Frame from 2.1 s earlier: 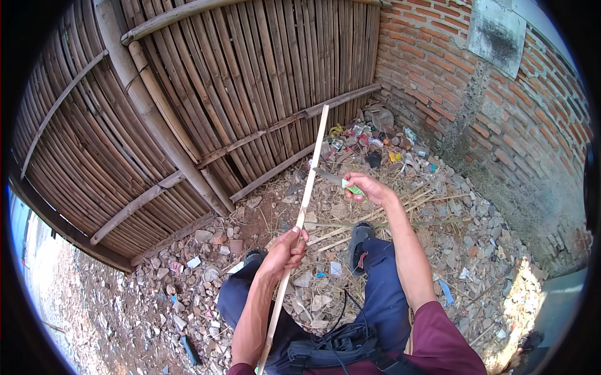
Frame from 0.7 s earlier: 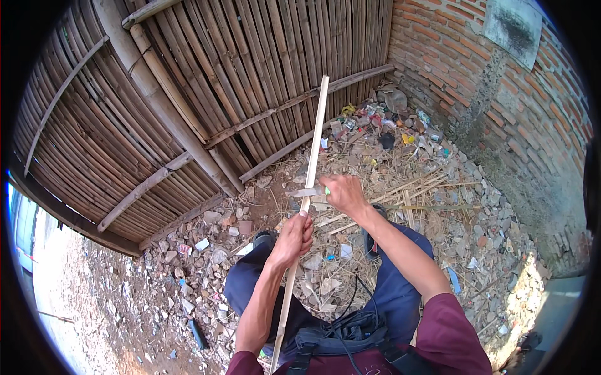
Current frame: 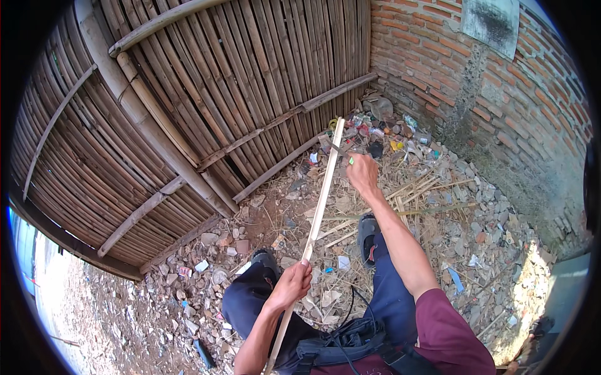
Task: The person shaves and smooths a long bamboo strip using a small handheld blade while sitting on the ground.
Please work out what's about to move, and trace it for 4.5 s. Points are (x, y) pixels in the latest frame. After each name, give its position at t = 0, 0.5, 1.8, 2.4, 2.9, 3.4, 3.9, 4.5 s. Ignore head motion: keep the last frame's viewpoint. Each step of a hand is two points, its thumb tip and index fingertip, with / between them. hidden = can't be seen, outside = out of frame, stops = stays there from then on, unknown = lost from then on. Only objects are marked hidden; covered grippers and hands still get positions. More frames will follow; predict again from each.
long pale bamboo strip: (305, 261) (297, 229) (297, 287) (298, 293) (271, 278) (311, 242) (318, 229) (304, 225)
small green-handled knife: (345, 156) (313, 197) (333, 167) (336, 171) (374, 164) (368, 151) (373, 153) (329, 184)
left hand: (308, 258)/(305, 276) (299, 226)/(302, 243) (297, 293)/(297, 308) (298, 299)/(297, 314) (270, 280)/(276, 295) (307, 241)/(307, 262) (317, 231)/(319, 246) (309, 225)/(312, 233)
right hand: (353, 163)/(347, 157) (320, 193)/(314, 190) (343, 170)/(336, 164) (346, 173)/(346, 174) (366, 172)/(363, 172) (353, 154)/(340, 154) (360, 150)/(351, 155) (336, 188)/(332, 189)

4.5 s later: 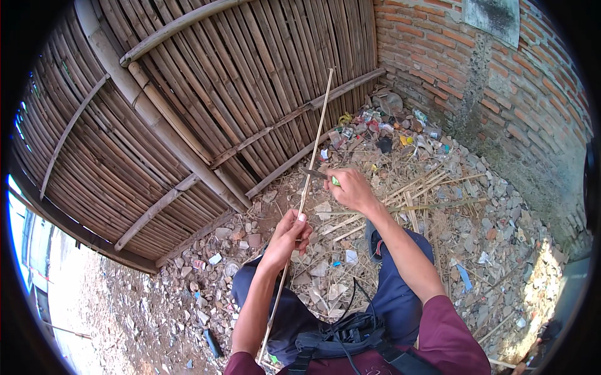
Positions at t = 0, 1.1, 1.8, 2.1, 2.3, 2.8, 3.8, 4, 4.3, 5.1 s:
long pale bamboo strip: (300, 216) (300, 218) (304, 250) (301, 253) (304, 255) (303, 287) (286, 296) (278, 273) (280, 235) (311, 209)
small green-handled knife: (326, 177) (312, 200) (342, 153) (331, 172) (334, 174) (355, 153) (384, 162) (366, 162) (339, 150) (321, 192)
left hand: (303, 215)/(306, 223) (301, 216)/(307, 227) (306, 252)/(311, 261) (300, 257)/(304, 268) (303, 262)/(306, 273) (299, 299)/(302, 308) (283, 308)/(286, 314) (275, 282)/(279, 289) (281, 242)/(283, 250) (312, 213)/(316, 216)
right hand: (332, 181)/(329, 182) (316, 190)/(315, 186) (349, 154)/(346, 153) (334, 166)/(334, 168) (331, 163)/(339, 171) (359, 148)/(357, 150) (382, 167)/(384, 168) (362, 171)/(358, 173) (341, 157)/(336, 156) (328, 196)/(329, 183)

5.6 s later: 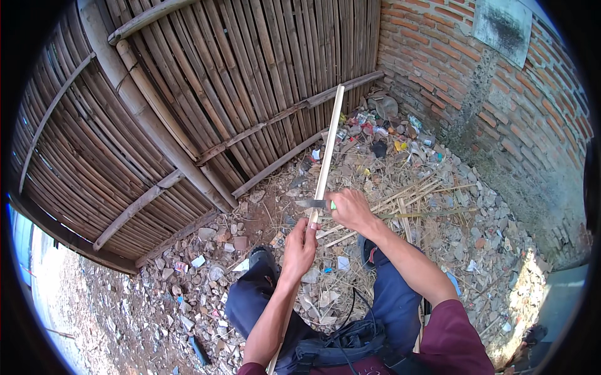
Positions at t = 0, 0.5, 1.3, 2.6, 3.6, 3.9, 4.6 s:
long pale bamboo strip: (314, 219) (313, 222) (320, 254) (325, 237) (322, 242) (316, 237) (322, 234)
small green-handled knife: (323, 204) (325, 204) (343, 184) (376, 161) (383, 157) (355, 182) (338, 199)
left hand: (313, 225)/(316, 229) (312, 228)/(314, 234) (320, 263)/(320, 269) (317, 242)/(324, 256) (307, 278)/(312, 287) (307, 269)/(313, 275) (315, 261)/(322, 270)
right hand: (337, 207)/(329, 203) (333, 202)/(329, 199) (351, 183)/(350, 183) (357, 163)/(345, 168) (374, 160)/(358, 158) (357, 188)/(346, 186) (351, 202)/(341, 192)

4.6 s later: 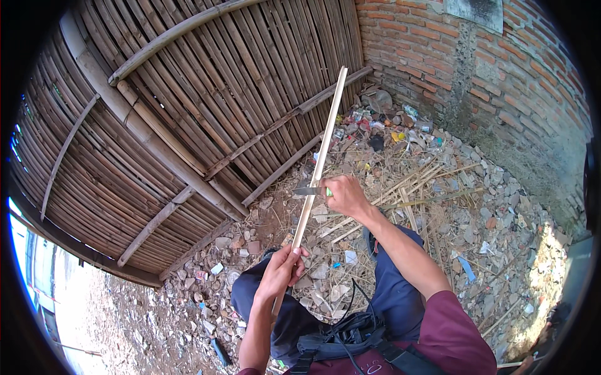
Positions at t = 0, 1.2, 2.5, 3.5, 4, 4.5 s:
long pale bamboo strip: (302, 223) (305, 230) (304, 244) (307, 265) (305, 270) (299, 276)
small green-handled knife: (319, 191) (326, 191) (327, 187) (339, 174) (349, 155) (374, 144)
left hand: (298, 247)/(307, 256) (298, 257)/(306, 269) (301, 275)/(302, 287) (299, 294)/(299, 306) (296, 299)/(296, 311) (288, 305)/(288, 316)
right hand: (332, 193)/(322, 185) (332, 189)/(325, 189) (329, 174)/(330, 182) (342, 166)/(345, 168) (348, 146)/(352, 155) (375, 144)/(374, 146)

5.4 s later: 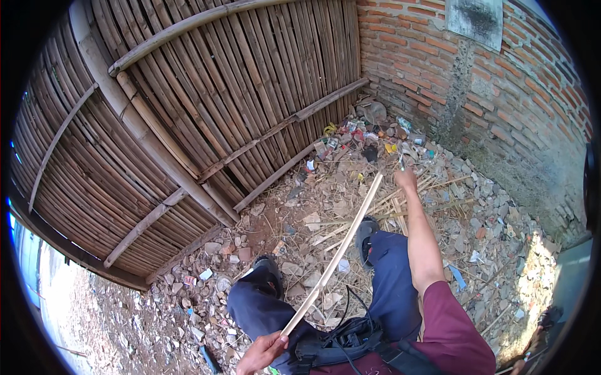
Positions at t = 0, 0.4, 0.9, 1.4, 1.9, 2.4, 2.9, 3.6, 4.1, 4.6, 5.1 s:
long pale bamboo strip: (306, 306) (270, 271) (274, 245) (285, 246) (282, 234) (276, 234) (166, 221) (319, 124) (322, 126) (333, 130) (352, 147)
small green-handled knife: (403, 166) (367, 152) (337, 181) (328, 186) (318, 197) (343, 179) (312, 215) (333, 183) (327, 185) (333, 183) (357, 156)
left hand: (288, 334)/(287, 344) (259, 301)/(263, 314) (262, 278)/(267, 280) (276, 279)/(273, 283) (279, 268)/(282, 265) (266, 261)/(266, 263) (234, 223)/(232, 220) (326, 236)/(306, 225) (308, 238)/(303, 247) (309, 247)/(301, 256) (315, 260)/(306, 268)
right hand: (400, 166)/(400, 165) (366, 153)/(361, 146) (330, 175)/(323, 155) (327, 181)/(325, 166) (321, 193)/(320, 192) (334, 176)/(331, 165) (310, 220)/(309, 215) (314, 184)/(308, 185) (333, 185)/(321, 179) (335, 179)/(335, 179) (353, 159)/(352, 159)

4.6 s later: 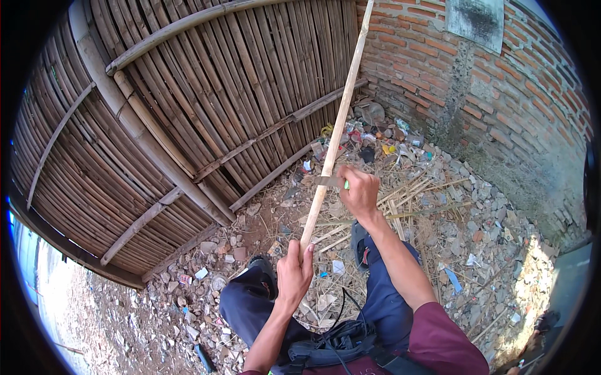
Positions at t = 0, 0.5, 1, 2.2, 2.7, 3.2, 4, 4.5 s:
long pale bamboo strip: (340, 127) (359, 145) (344, 143) (321, 161) (320, 159) (309, 171) (345, 181) (323, 174)
small green-handled knife: (337, 182) (364, 154) (336, 191) (321, 203) (318, 196) (314, 198) (364, 154) (324, 200)
left hand: (309, 247)/(301, 255) (315, 260)/(305, 267) (315, 259)/(309, 269) (312, 264)/(312, 274) (304, 260)/(305, 271) (297, 255)/(299, 274) (302, 282)/(299, 293) (298, 271)/(300, 292)
right hand: (340, 177)/(340, 177) (360, 157)/(359, 157) (337, 186)/(340, 187) (324, 195)/(323, 195) (323, 184)/(323, 187) (309, 205)/(309, 209) (365, 157)/(363, 155) (330, 195)/(330, 197)

